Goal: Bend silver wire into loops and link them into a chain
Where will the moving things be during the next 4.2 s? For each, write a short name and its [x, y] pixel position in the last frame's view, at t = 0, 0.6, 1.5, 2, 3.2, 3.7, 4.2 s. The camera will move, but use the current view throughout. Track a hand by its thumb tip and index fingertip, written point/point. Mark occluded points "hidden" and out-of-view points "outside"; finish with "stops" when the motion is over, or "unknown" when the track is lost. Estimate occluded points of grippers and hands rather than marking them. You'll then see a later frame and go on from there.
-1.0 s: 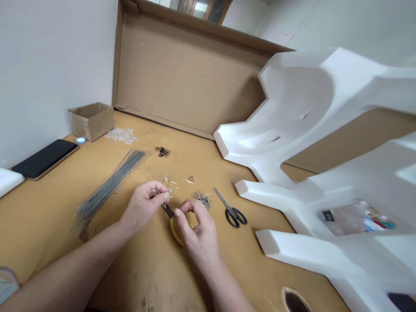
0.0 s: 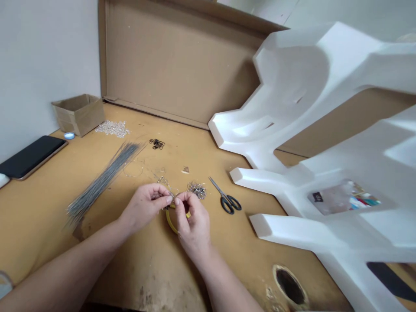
silver wire link chain: [169, 189] [170, 200] [167, 197] [165, 198] [170, 193] [172, 196] [175, 197]
left hand: [173, 198]/[171, 200] [172, 194]/[170, 192] [169, 190]/[166, 198] [166, 186]/[160, 196] [173, 200]/[170, 202] [166, 196]/[165, 202] [167, 194]/[165, 199]
right hand: [177, 198]/[175, 206] [177, 199]/[176, 206] [172, 201]/[171, 210] [172, 199]/[172, 205] [172, 200]/[178, 200] [175, 199]/[178, 200] [182, 198]/[189, 203]

